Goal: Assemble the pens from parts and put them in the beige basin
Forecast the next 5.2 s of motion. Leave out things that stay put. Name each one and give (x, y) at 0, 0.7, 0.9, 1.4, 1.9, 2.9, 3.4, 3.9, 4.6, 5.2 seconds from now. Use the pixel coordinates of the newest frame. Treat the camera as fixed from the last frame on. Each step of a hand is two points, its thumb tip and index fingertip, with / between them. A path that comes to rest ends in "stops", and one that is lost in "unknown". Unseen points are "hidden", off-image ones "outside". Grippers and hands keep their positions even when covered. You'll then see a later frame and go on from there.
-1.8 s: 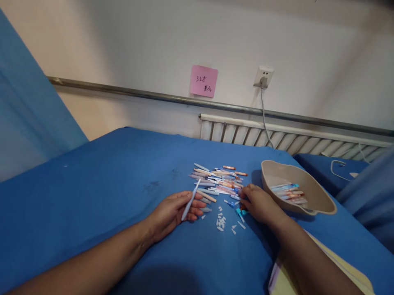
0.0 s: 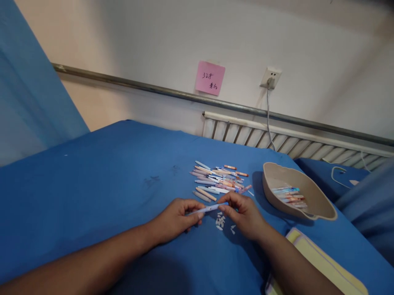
light blue pen barrel: (202, 211) (202, 217) (203, 217) (206, 214) (200, 214) (208, 197) (207, 201) (210, 202) (212, 206) (214, 208)
blue pen upper sleeve: (220, 206) (218, 215) (221, 216) hidden hidden hidden hidden hidden hidden hidden
teal pen clicker cap: (238, 211) (238, 211) (238, 211) (238, 211) (238, 211) (238, 211) (238, 202) (238, 190) (232, 196) (230, 199)
left hand: (206, 216)/(209, 214) (206, 223)/(209, 218) (206, 223)/(206, 221) (206, 213)/(204, 217) (206, 220)/(206, 212) (209, 208)/(207, 209) (205, 206)/(207, 214) (207, 207)/(205, 218) (208, 212)/(205, 222) (207, 214)/(204, 227)
right hand: (220, 206)/(220, 208) (214, 217)/(216, 223) (213, 216)/(214, 214) (214, 209)/(216, 218) (215, 208)/(218, 217) (244, 187)/(246, 196) (238, 212)/(234, 208) (243, 190)/(238, 185) (235, 198)/(232, 192) (229, 199)/(231, 201)

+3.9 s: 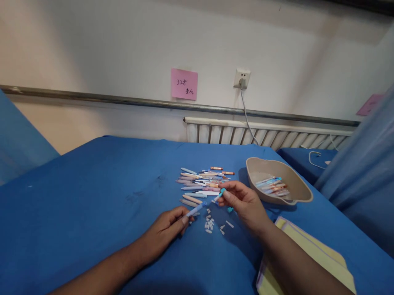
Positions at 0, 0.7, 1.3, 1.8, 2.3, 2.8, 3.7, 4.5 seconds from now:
light blue pen barrel: (195, 211) (198, 214) (199, 216) (199, 217) (199, 210) (222, 186) (265, 173) (268, 174)
teal pen clicker cap: (221, 193) (214, 201) (213, 203) (213, 200) (213, 197) (240, 176) (282, 167) (287, 170)
left hand: (192, 217)/(192, 228) (193, 221)/(192, 232) (193, 224)/(192, 237) (193, 224)/(192, 238) (192, 221)/(194, 232) (221, 195)/(220, 197) (265, 173)/(263, 169) (267, 169)/(264, 168)
right hand: (223, 193)/(220, 189) (216, 202)/(214, 197) (211, 205)/(215, 205) (211, 203)/(217, 210) (222, 192)/(214, 197) (211, 193)/(206, 198) (202, 213)/(189, 201) (208, 207)/(201, 201)

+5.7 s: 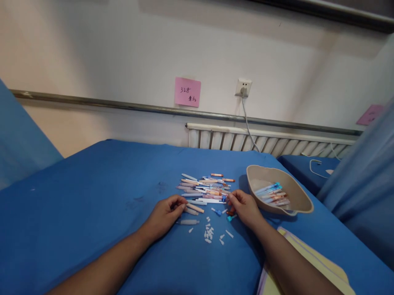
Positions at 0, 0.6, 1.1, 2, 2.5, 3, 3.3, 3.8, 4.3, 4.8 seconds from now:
translucent gray pen barrel: (189, 222) (189, 222) (189, 222) (189, 222) (189, 222) (189, 222) (192, 224) (190, 214) (184, 211) (185, 211)
white pen refill: hidden hidden hidden (214, 205) (224, 200) (229, 208) (228, 207) (219, 202) (215, 208) (218, 204)
left hand: (187, 205)/(188, 207) (186, 207)/(187, 209) (189, 209)/(189, 211) (189, 209)/(189, 212) (189, 210)/(190, 212) (186, 203)/(187, 201) (192, 219)/(194, 217) (192, 218)/(194, 215) (190, 214)/(191, 211) (193, 212)/(191, 210)
right hand: (229, 195)/(229, 202) (221, 206)/(218, 205) (224, 213)/(221, 209) (224, 207)/(222, 210) (233, 191)/(233, 195) (238, 189)/(240, 201) (236, 190)/(236, 199) (228, 197)/(227, 202) (225, 202)/(224, 206) (227, 199)/(227, 204)

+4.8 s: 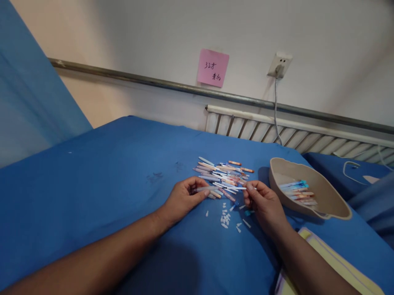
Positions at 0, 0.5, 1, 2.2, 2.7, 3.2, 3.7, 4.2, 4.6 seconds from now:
translucent gray pen barrel: (204, 189) (206, 191) (205, 190) (206, 192) (211, 203) (219, 209) (220, 209) (221, 193) (213, 183)
white pen refill: (236, 188) (236, 189) (237, 189) (231, 193) (221, 205) (229, 207) (233, 207) (230, 188) (218, 177)
left hand: (211, 192)/(208, 190) (211, 194)/(210, 192) (211, 194)/(209, 191) (213, 196)/(211, 195) (219, 208)/(218, 206) (222, 214)/(223, 215) (222, 214)/(225, 214) (219, 198)/(219, 197) (214, 188)/(213, 186)
right hand: (248, 185)/(246, 190) (247, 186)/(245, 190) (248, 185)/(246, 189) (238, 194)/(236, 197) (230, 206)/(222, 206) (232, 201)/(230, 202) (229, 207)/(223, 198) (256, 180)/(254, 185) (230, 196)/(230, 192)

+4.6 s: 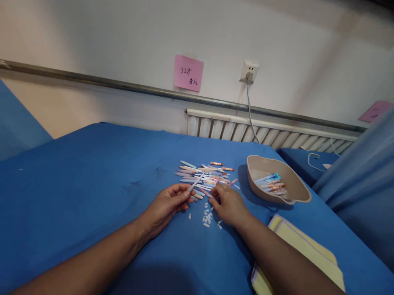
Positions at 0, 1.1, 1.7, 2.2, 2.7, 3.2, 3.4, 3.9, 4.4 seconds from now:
translucent gray pen barrel: (191, 188) (189, 196) (187, 199) (190, 203) (191, 206) (195, 203) (194, 201) (198, 204) (199, 202)
white pen refill: (197, 181) (201, 190) (200, 196) hidden hidden hidden hidden hidden hidden
pink pen upper sleeve: (207, 194) (219, 186) (214, 193) (206, 200) (209, 204) stops
left hand: (193, 193)/(193, 191) (194, 198)/(197, 197) (193, 202)/(198, 200) (194, 207)/(200, 204) (196, 210)/(199, 205) (193, 197)/(190, 208) (195, 205)/(193, 194) (194, 202)/(195, 203) (195, 201)/(193, 205)
right hand: (212, 198)/(212, 195) (227, 182)/(225, 188) (221, 189)/(219, 195) (214, 199)/(210, 200) (212, 205)/(211, 208) (210, 207)/(206, 207) stops

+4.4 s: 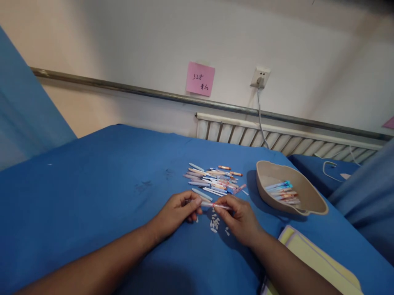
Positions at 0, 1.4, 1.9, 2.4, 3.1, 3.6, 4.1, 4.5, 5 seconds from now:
translucent gray pen barrel: (207, 204) (210, 205) (212, 194) hidden hidden hidden hidden hidden hidden
left hand: (204, 203)/(202, 206) (203, 202)/(199, 206) (202, 202)/(201, 184) (200, 194)/(200, 188) (186, 183)/(187, 179) (181, 177)/(181, 175) (186, 181)/(185, 179) stops
right hand: (218, 209)/(214, 209) (218, 209)/(216, 211) (225, 199)/(221, 195) unknown

